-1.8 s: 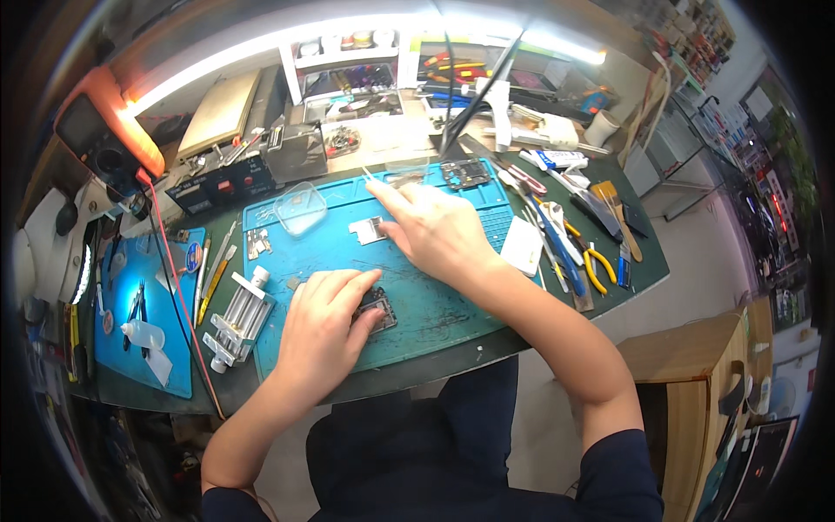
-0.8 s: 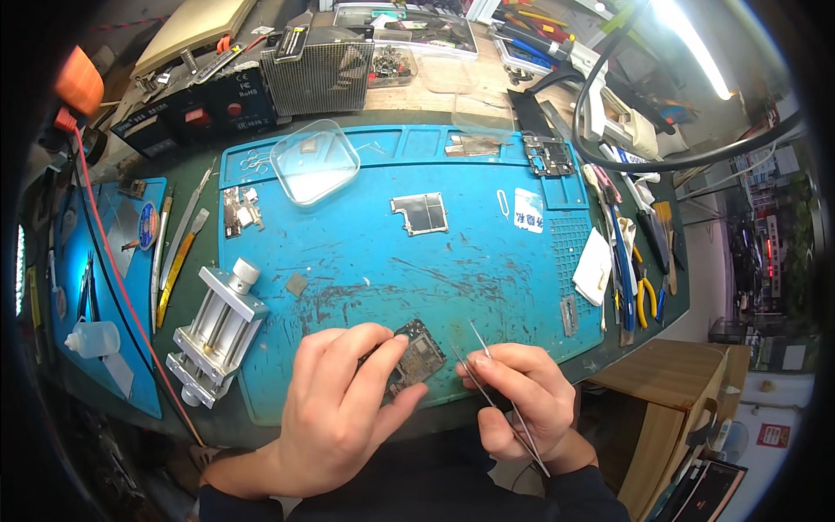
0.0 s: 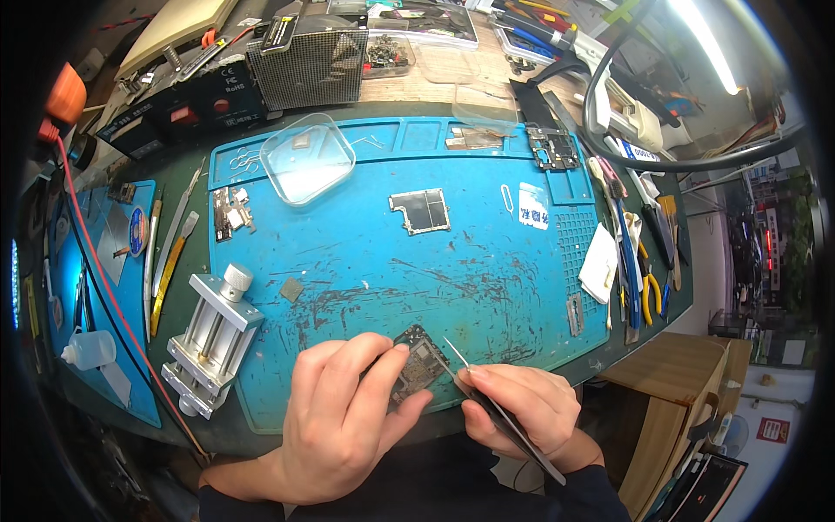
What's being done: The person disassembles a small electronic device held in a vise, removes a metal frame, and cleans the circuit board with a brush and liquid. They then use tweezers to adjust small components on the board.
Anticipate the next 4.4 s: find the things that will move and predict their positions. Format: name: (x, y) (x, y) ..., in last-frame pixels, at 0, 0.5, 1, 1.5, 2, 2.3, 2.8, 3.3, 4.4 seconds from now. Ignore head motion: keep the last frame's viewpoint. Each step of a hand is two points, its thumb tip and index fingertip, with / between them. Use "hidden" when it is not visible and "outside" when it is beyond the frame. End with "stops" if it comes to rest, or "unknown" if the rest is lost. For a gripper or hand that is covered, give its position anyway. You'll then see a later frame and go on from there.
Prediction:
metal tweezers: (504, 418) (502, 417) (500, 416) (510, 419) (531, 429) (546, 417) (534, 409) (503, 432) (497, 433)
dark phone circuit board: (414, 367) (413, 367) (413, 366) (413, 362) (401, 360) stops
left hand: (408, 398)/(403, 350) (409, 397)/(402, 351) (408, 397)/(403, 350) (410, 397)/(398, 349) (424, 433)/(422, 422) (462, 512)/(463, 495) (385, 418)/(348, 364) (378, 398)/(346, 321) (382, 396)/(353, 327)
right hand: (461, 401)/(470, 372) (458, 402)/(469, 371) (457, 401)/(467, 369) (465, 409)/(475, 380) (503, 438)/(498, 412) (511, 421)/(517, 389) (497, 408)/(515, 374) (464, 420)/(467, 398) (461, 415)/(461, 400)

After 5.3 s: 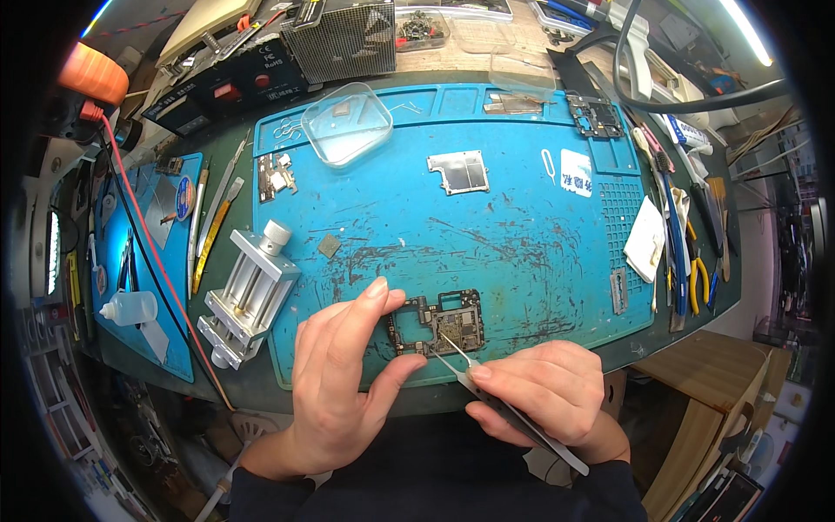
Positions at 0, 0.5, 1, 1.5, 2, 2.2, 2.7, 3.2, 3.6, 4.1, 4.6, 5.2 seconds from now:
metal tweezers: (511, 410) (507, 411) (509, 410) (545, 377) (583, 294) (578, 289) (643, 403) stops
dark phone circuit board: (437, 326) (437, 327) (437, 327) (437, 327) (436, 319) (430, 319) (474, 160) (469, 143) (472, 157) (468, 154) stops
right hand: (473, 396)/(475, 370) (469, 397)/(473, 369) (470, 398)/(474, 369) (502, 379)/(532, 346) (583, 290)/(579, 260) (602, 284)/(580, 256) (454, 275)/(464, 59) (463, 226)/(458, 76) (478, 244)/(468, 93) (471, 222)/(462, 100) (467, 218)/(458, 102) (513, 172)/(481, 106)

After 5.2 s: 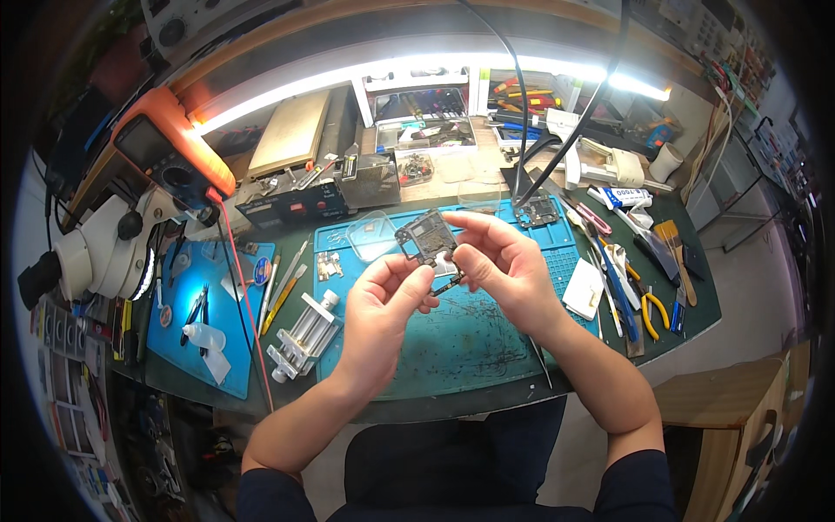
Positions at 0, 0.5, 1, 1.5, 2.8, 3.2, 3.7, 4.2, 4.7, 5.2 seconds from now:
left hand: (423, 271)/(426, 266) (440, 281)/(423, 239) (420, 262)/(437, 239) (419, 260)/(434, 236) (429, 267)/(443, 249) (429, 264)/(448, 245) (429, 265)/(448, 251) (428, 265)/(447, 251) (423, 262)/(447, 265) (444, 274)/(445, 265)
right hand: (456, 257)/(445, 223) (453, 256)/(429, 251) (427, 295)/(432, 253) (429, 293)/(432, 248) (435, 288)/(439, 255) (434, 283)/(443, 267) (434, 280)/(442, 267) unknown

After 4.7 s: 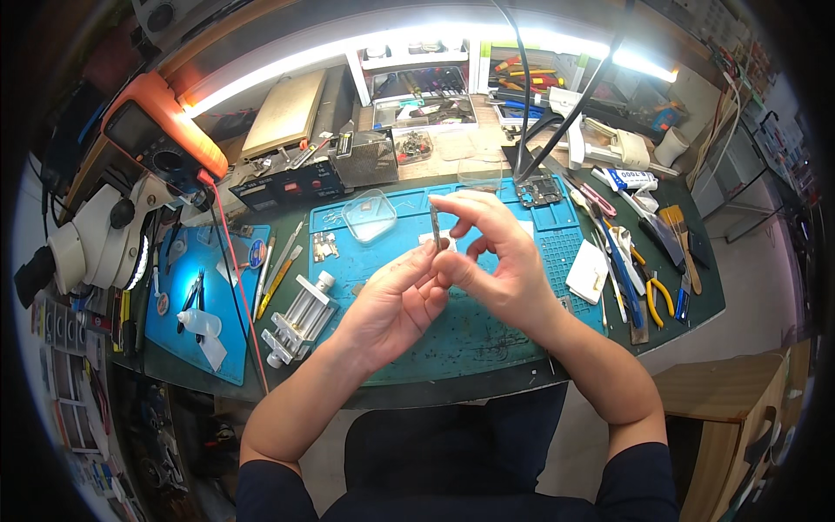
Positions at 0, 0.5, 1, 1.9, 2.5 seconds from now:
left hand: (420, 241)/(446, 244) (443, 254)/(444, 244) (429, 249)/(430, 232) (425, 251)/(428, 232) (418, 258)/(424, 232)
right hand: (432, 263)/(439, 197) (456, 235)/(447, 216) (451, 243)/(459, 219) (451, 250)/(469, 234) (450, 255)/(467, 240)

